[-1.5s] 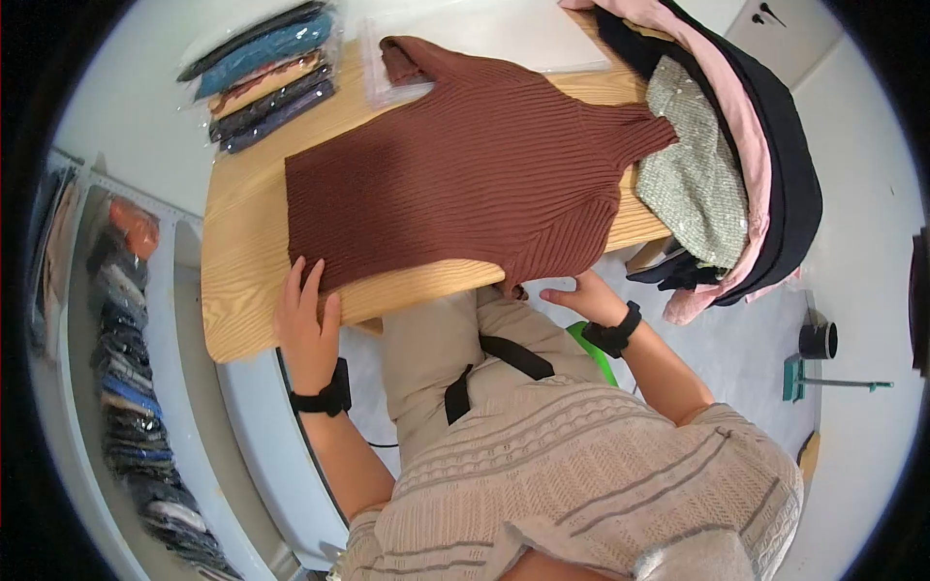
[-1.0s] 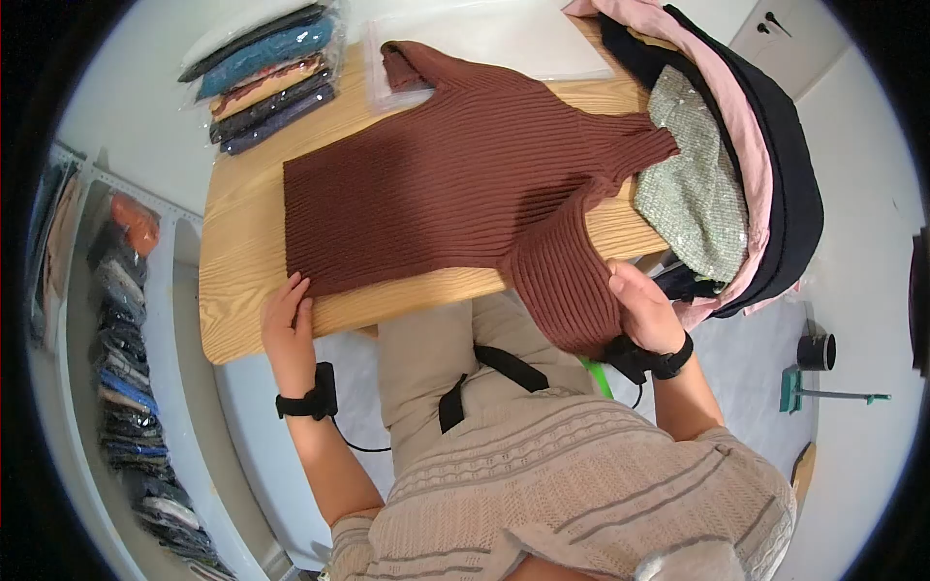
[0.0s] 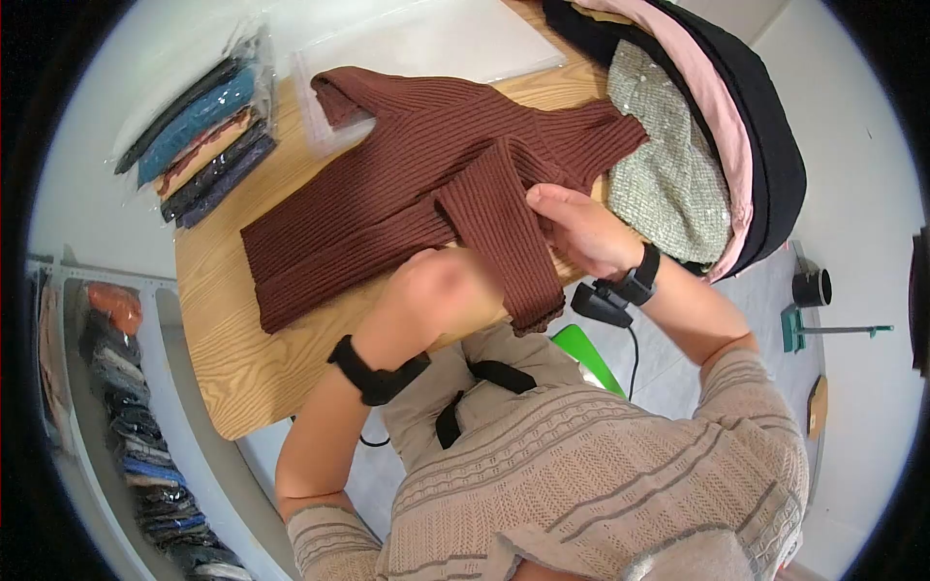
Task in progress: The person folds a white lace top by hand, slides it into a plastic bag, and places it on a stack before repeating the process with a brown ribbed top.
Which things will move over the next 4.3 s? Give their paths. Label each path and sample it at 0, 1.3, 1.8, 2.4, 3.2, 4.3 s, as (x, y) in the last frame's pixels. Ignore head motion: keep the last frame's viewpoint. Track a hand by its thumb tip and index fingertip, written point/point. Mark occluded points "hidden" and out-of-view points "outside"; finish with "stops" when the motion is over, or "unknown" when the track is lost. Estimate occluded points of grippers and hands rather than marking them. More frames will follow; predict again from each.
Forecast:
brown ribbed top: (443, 189) (422, 182) (411, 186) (404, 194) stops
left hand: (472, 288)/(462, 269) (286, 258)/(301, 209) (281, 245)/(286, 206) (264, 258)/(251, 242) (301, 311)/(291, 266) (255, 230)/(251, 209)
right hand: (538, 191)/(523, 198) (560, 190)/(557, 171) (564, 190)/(560, 169) (564, 189)/(561, 169) (570, 197)/(556, 170) (400, 70)/(409, 70)

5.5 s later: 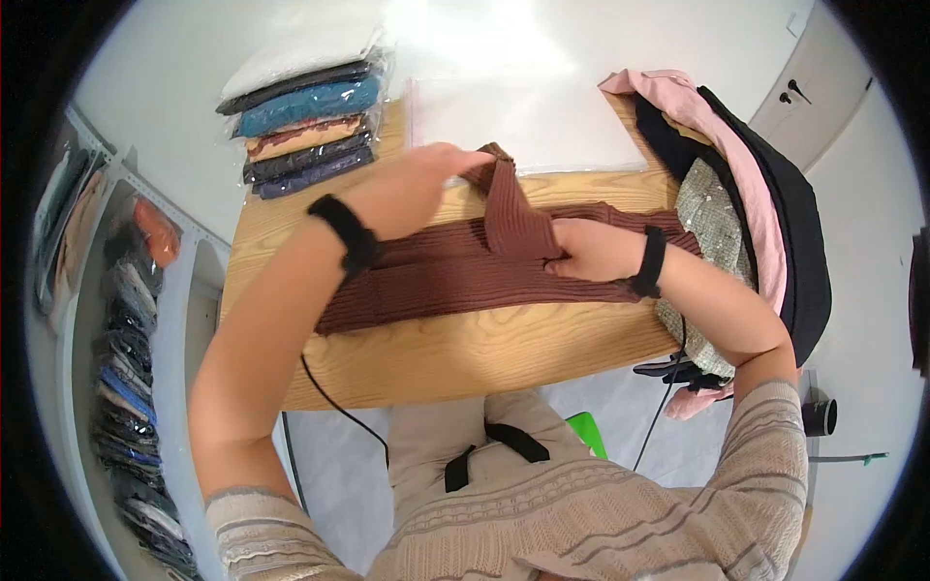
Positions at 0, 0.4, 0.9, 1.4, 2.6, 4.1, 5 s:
brown ribbed top: (501, 266) (533, 265) (509, 268) (509, 263) (487, 268) (507, 271) (484, 269)
left hand: (427, 190)/(478, 167) (494, 217)/(520, 220) (425, 202)/(463, 181) (417, 204)/(448, 184) (337, 253)/(327, 238) (313, 338)/(298, 289) (318, 303)/(308, 285)
right hand: (550, 271)/(523, 242) (615, 244)/(585, 221) (617, 250)/(588, 226) (619, 247)/(588, 227) (594, 222)/(588, 217) (690, 265)/(685, 246) (553, 299)/(571, 250)

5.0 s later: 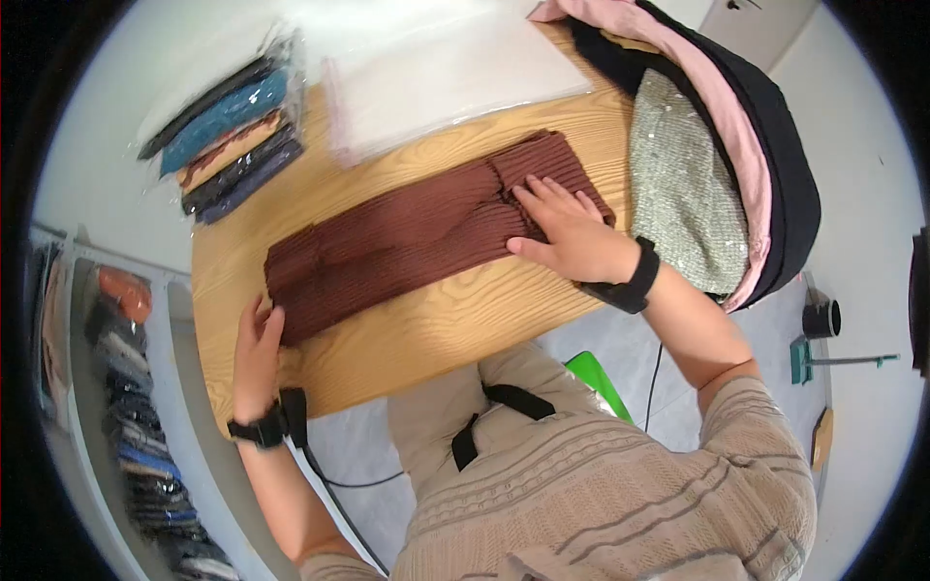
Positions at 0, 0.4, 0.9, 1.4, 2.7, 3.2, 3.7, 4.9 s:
brown ribbed top: (433, 232) (417, 238) (419, 233) (406, 267) (494, 225) (519, 229) (530, 219) (503, 288)
left hand: (277, 314)/(265, 298) (279, 265)/(288, 273) (273, 267)/(285, 270) (260, 298)/(271, 279) (445, 214)/(433, 172) (478, 223)/(469, 170) (491, 190)/(472, 167) (459, 379)/(492, 327)
right hand: (515, 247)/(525, 189) (449, 281)/(437, 208) unknown

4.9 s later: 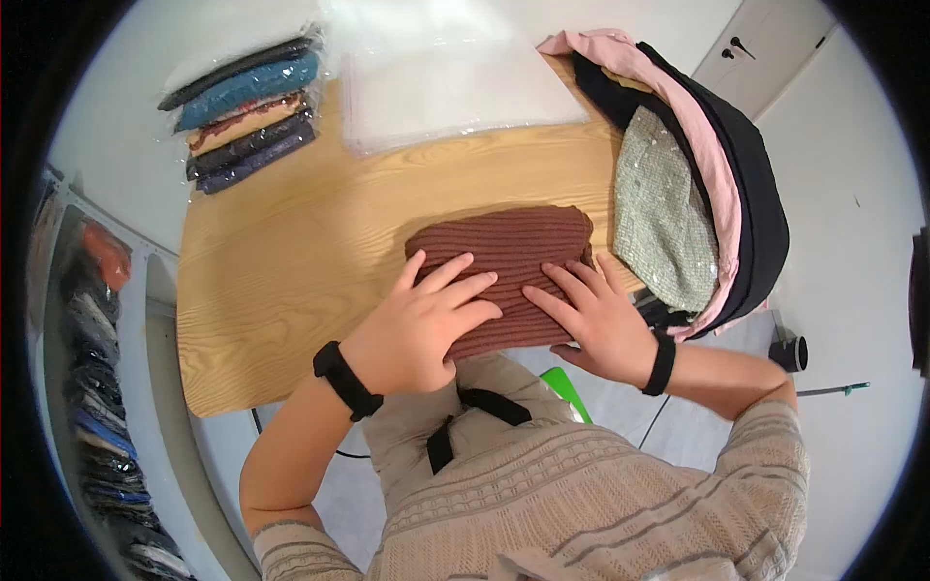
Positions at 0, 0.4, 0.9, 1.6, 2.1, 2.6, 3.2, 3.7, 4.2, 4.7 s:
brown ribbed top: (501, 276) (503, 282) (505, 280) (505, 279) (509, 289) (506, 284) (541, 294) (563, 291) (555, 306) (539, 341)
clear plastic bag: hidden (458, 82) (462, 81) (466, 81) (464, 194) (433, 199) (418, 208) stops
left hand: (454, 357)/(490, 308) (368, 161)/(373, 137) (376, 133)/(372, 134) (406, 144)/(391, 145) (436, 230)/(434, 224) (371, 281)/(357, 248) (484, 371)/(497, 313) (535, 333)/(535, 291) (542, 381)/(543, 322) (544, 414)/(544, 354)
right hand: (567, 338)/(535, 291) (559, 333)/(545, 291) (551, 332)/(547, 285) (554, 329)/(547, 284) (552, 331)/(547, 282) (557, 336)/(548, 284) (608, 327)/(588, 282) (640, 337)/(622, 270) (610, 329)/(594, 293) (605, 377)/(586, 334)

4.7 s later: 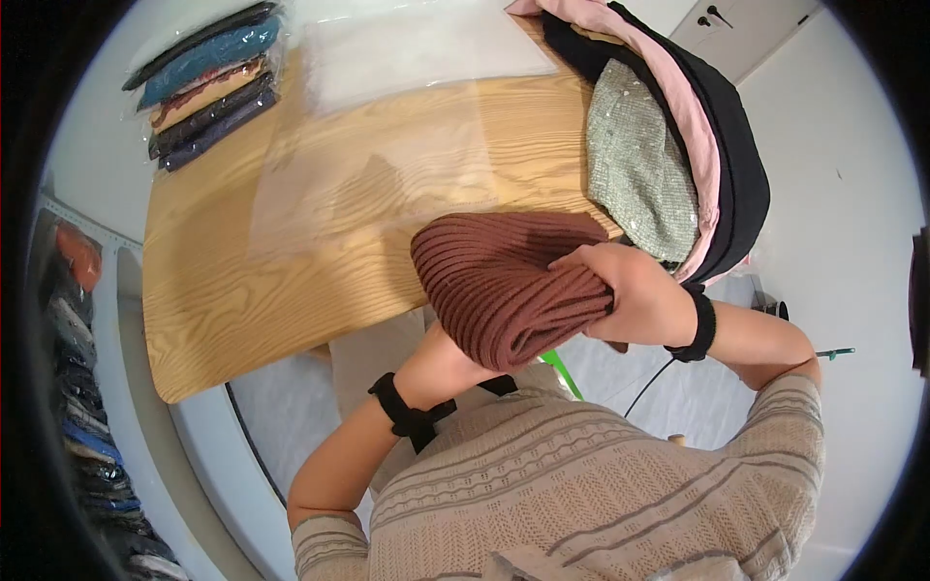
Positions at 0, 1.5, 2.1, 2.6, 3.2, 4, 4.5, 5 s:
brown ribbed top: (511, 283) (530, 351) (616, 231) (640, 238) (626, 238) (537, 251) (510, 147) (476, 144)
clear plastic bag: (378, 153) (378, 153) (379, 157) (411, 158) (424, 170) (444, 117) (506, 81) (462, 116)
left hand: (523, 365)/(518, 299) (528, 380)/(546, 292) (319, 276)/(315, 226) (399, 292)/(396, 239) (374, 238)/(393, 179) (519, 248)/(590, 181) (524, 353)/(516, 195) (467, 310)/(459, 262)
right hand: (588, 321)/(563, 272) (545, 353)/(501, 319) (640, 242)/(606, 213) (665, 249)/(634, 224) (624, 289)/(611, 229) (543, 237)/(546, 201) (528, 165)/(513, 130) (484, 148)/(509, 106)

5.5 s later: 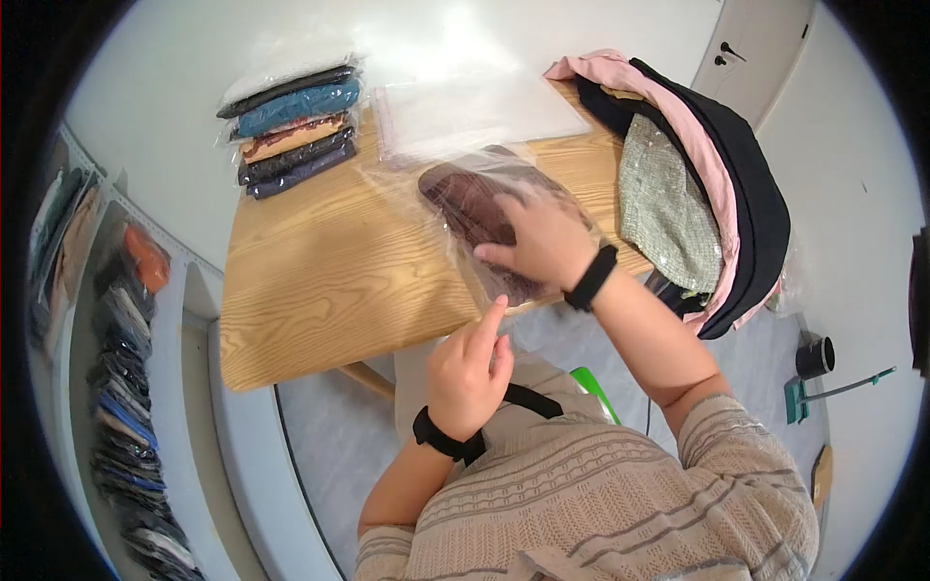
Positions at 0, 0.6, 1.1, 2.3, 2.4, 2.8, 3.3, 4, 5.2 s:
brown ribbed top: (494, 218) (499, 221) (497, 232) (498, 246) (502, 246) (535, 207) (537, 241) (524, 226) (573, 186)
clear plastic bag: (480, 211) (488, 215) (490, 224) (507, 259) (509, 256) (540, 238) (537, 266) (517, 259) (573, 239)
left hand: (501, 343)/(502, 302) (497, 362)/(492, 321) (490, 359)/(483, 321) (488, 404)/(498, 374) (484, 405)/(494, 376) (500, 412)/(516, 379) (404, 236)/(409, 231) (403, 169)/(411, 175) (504, 327)/(501, 343)
right hand: (486, 249)/(504, 195) (567, 202)/(572, 194) (550, 205)/(549, 212) (521, 268)/(493, 262) (535, 252)/(499, 251) (553, 232)/(512, 225) (572, 255)/(535, 243) (565, 252)/(528, 243) (596, 191)/(579, 173)

